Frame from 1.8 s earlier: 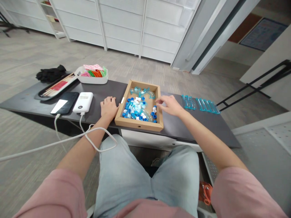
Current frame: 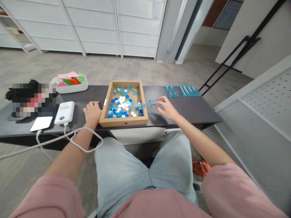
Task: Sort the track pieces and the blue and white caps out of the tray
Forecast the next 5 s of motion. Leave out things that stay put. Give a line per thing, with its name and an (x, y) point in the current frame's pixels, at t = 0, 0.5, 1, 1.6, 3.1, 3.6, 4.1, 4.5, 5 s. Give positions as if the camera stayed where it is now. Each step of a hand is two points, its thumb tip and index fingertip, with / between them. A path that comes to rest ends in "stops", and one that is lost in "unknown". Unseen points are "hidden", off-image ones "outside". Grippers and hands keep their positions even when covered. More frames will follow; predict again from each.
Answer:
curved teal track piece: (156, 104) (189, 104) (206, 104) (208, 105) stops
curved teal track piece: hidden hidden hidden hidden (189, 106) (202, 106) stops
left hand: (101, 106)/(98, 103) (99, 105)/(99, 100) (107, 119)/(106, 113) (100, 105)/(98, 103) (99, 107)/(97, 101) unknown
right hand: (157, 107)/(152, 105) (188, 107)/(186, 105) (204, 104)/(202, 104) (184, 97)/(183, 97) (190, 111)/(188, 109) (200, 110)/(201, 109) (200, 111)/(201, 108) (201, 110)/(206, 105) (147, 105)/(146, 104)

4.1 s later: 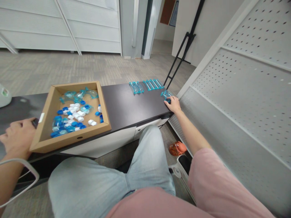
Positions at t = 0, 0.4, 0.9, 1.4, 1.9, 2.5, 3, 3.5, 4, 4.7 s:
curved teal track piece: hidden hidden (70, 124) (70, 122) (123, 97) (146, 102) (157, 98) (161, 97) stops
left hand: (54, 131)/(43, 119) (35, 122)/(34, 119) (40, 121)/(35, 119) (44, 122)/(37, 118) (43, 122)/(36, 118) (36, 121)/(34, 120) (43, 128)/(30, 112) (41, 124)/(32, 113) (36, 123)/(34, 119) (42, 122)/(37, 118)
right hand: (165, 101)/(166, 99) (165, 101)/(169, 96) (107, 108)/(108, 107) (64, 131)/(66, 126) (126, 103)/(117, 93) (148, 102)/(145, 99) (156, 103)/(155, 99) (162, 100)/(163, 94) (120, 103)/(118, 100) (92, 104)/(89, 94)

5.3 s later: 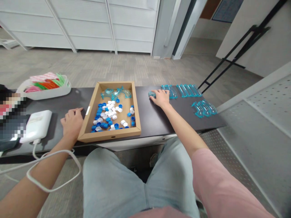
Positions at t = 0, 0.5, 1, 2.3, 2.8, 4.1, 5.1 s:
curved teal track piece: hidden (118, 92) (115, 92) (190, 108) (193, 109) stops
short teal track piece: hidden (109, 92) (109, 92) (109, 92) (109, 92) (153, 91) (155, 93)
left hand: (82, 113)/(82, 109) (82, 114)/(80, 110) (83, 114)/(83, 108) (78, 119)/(80, 111) (80, 112)/(80, 111) (86, 114)/(82, 109) (85, 113)/(82, 109)
right hand: (151, 96)/(152, 92) (151, 88)/(153, 83) (114, 98)/(114, 94) (188, 115)/(188, 112) (171, 111)/(171, 109) (154, 94)/(153, 93) (135, 91)/(133, 89)

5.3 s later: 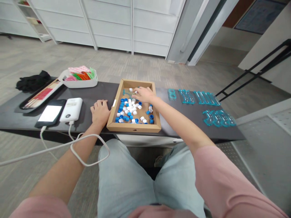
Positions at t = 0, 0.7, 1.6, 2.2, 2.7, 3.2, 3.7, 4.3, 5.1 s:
curved teal track piece: (129, 94) (167, 96) (203, 116) (205, 118) stops
curved teal track piece: (144, 91) (144, 91) (144, 91) (144, 91) (141, 90) (147, 88) (181, 117) (196, 117) (196, 116)
right hand: (133, 95)/(133, 93) (169, 100)/(169, 97) (197, 120)/(199, 119) (164, 107)/(163, 103) (144, 95)/(144, 93) (157, 94)/(154, 90) (184, 123)/(181, 118) (188, 124)/(189, 117) (187, 124)/(189, 116)

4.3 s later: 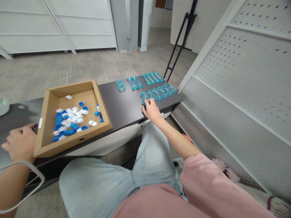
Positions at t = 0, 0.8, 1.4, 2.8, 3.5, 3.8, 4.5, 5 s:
white hexagonal cap: hidden hidden hidden (82, 112) (104, 93) (110, 99) (107, 99) (104, 99)
white hexagonal cap: hidden hidden hidden hidden hidden (83, 109) (83, 109) (97, 88)
right hand: (143, 107)/(143, 100) (142, 107)/(142, 99) (135, 117)/(127, 117) (86, 112)/(87, 111) (105, 96)/(104, 93) (112, 102)/(110, 96) (86, 107)/(85, 107) (93, 88)/(94, 87)

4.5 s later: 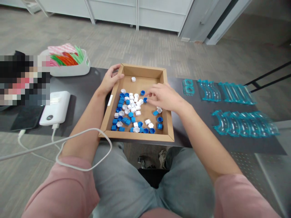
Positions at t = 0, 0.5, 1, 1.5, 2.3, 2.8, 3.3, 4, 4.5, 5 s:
white hexagonal cap: (141, 101) (175, 85) (176, 101) stops
white hexagonal cap: hidden (159, 106) (159, 106) (159, 106) (184, 94) (178, 102) stops
blue hexagonal cap: (145, 100) (145, 100) (145, 100) (145, 100) (145, 100) (145, 100) (146, 100) (181, 125) (177, 127) (177, 127)
blue hexagonal cap: (156, 113) (156, 113) (156, 113) (156, 113) (156, 113) (156, 113) (156, 113) (156, 113) (156, 113) (168, 106)
right hand: (147, 100)/(145, 98) (171, 84)/(167, 81) (175, 104)/(178, 102) (163, 101)/(162, 99) (183, 97)/(183, 94) (178, 105)/(177, 97) (147, 101)/(143, 101) (179, 128)/(178, 124) (155, 113)/(154, 112) (166, 111)/(165, 104)

